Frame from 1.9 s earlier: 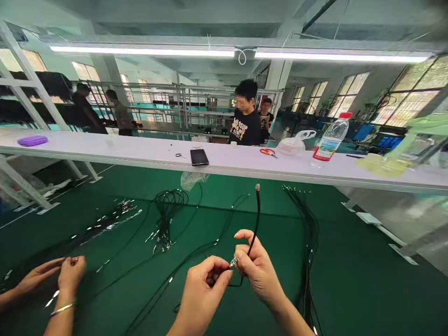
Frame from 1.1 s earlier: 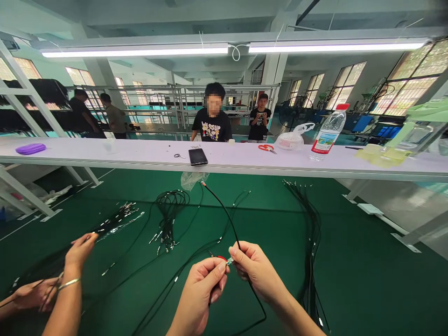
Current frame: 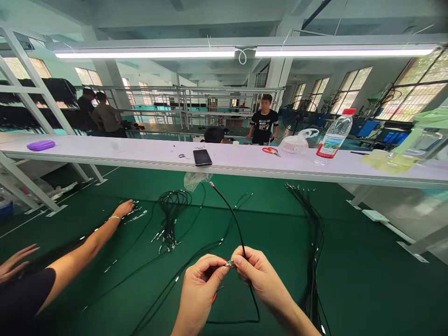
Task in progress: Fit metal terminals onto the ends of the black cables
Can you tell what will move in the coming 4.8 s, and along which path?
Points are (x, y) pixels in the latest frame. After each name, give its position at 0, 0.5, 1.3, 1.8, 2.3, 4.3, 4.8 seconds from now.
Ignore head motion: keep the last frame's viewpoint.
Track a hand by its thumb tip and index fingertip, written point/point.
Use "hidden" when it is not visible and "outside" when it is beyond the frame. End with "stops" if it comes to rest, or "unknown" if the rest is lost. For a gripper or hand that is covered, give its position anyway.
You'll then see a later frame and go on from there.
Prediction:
black cable with metal terminals: (256, 306) (255, 312) (235, 267) (224, 287) (190, 311) hidden hidden
left hand: (229, 266)/(228, 268) (227, 267)/(228, 265) (194, 242)/(195, 236) (195, 242)/(191, 248) (206, 246)/(194, 260) unknown
right hand: (234, 255)/(237, 267) (233, 252)/(235, 265) (234, 268)/(231, 286) unknown

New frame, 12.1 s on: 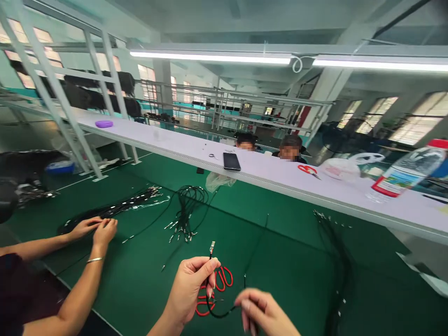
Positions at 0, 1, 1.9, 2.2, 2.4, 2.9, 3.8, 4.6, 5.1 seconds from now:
black cable with thin tail: (225, 315) (230, 325) (223, 327) (221, 329) (216, 325) (218, 294) (254, 277) (189, 284) (200, 270)
left hand: (217, 259)/(219, 269) (226, 276)/(226, 271) (221, 278)/(225, 286) (218, 277)/(221, 286) (217, 276)/(222, 288) (215, 284)/(219, 284) unknown

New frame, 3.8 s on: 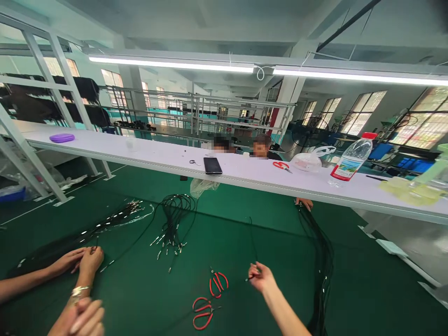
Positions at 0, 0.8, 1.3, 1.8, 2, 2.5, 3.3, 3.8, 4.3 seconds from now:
black cable with thin tail: (249, 278) (182, 303) (192, 285) (201, 331) outside outside (202, 323) (200, 316) (175, 283)

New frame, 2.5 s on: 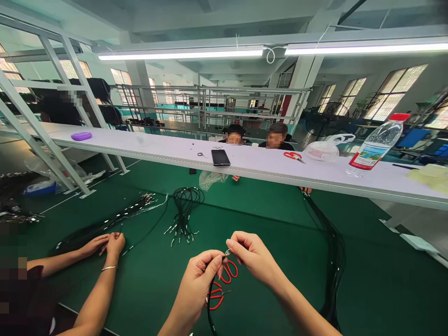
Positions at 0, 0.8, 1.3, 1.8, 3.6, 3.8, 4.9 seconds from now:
black cable with thin tail: (209, 310) (212, 299) (209, 293) (186, 264) hidden hidden (172, 259)
left hand: (223, 255)/(225, 269) (221, 255)/(225, 252) (220, 255)/(221, 265) (159, 234)/(173, 234) (115, 196)/(119, 197) (105, 205)/(107, 207) (150, 201)/(153, 202)
right hand: (227, 240)/(236, 255) (225, 244)/(233, 259) (218, 250)/(228, 265) (180, 276)/(186, 285) unknown

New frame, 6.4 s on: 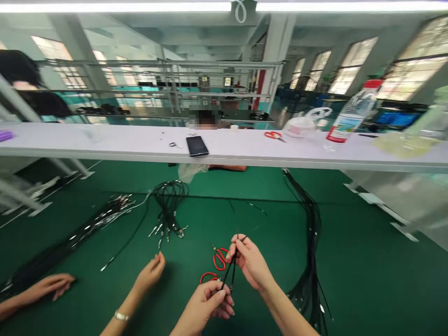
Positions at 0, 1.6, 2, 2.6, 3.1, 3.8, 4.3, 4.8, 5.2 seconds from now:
black cable with thin tail: (232, 266) (224, 236) (228, 252) (226, 248) (216, 240) (214, 291) (216, 324) (188, 323) (227, 277)
left hand: (229, 288)/(231, 294) (194, 266)/(196, 259) (202, 280)/(206, 278) (191, 273)/(193, 267) (218, 287)/(218, 270) (163, 256)/(164, 258) (194, 265)/(202, 272) (196, 268)/(205, 275) (200, 270)/(205, 271)
right hand: (237, 239)/(234, 241) (225, 226)/(224, 228) (227, 238)/(227, 240) (222, 234)/(224, 236) (218, 225)/(219, 228) (234, 228)/(230, 232) (214, 244)/(212, 250) (196, 252)/(205, 263) (199, 254)/(203, 265)

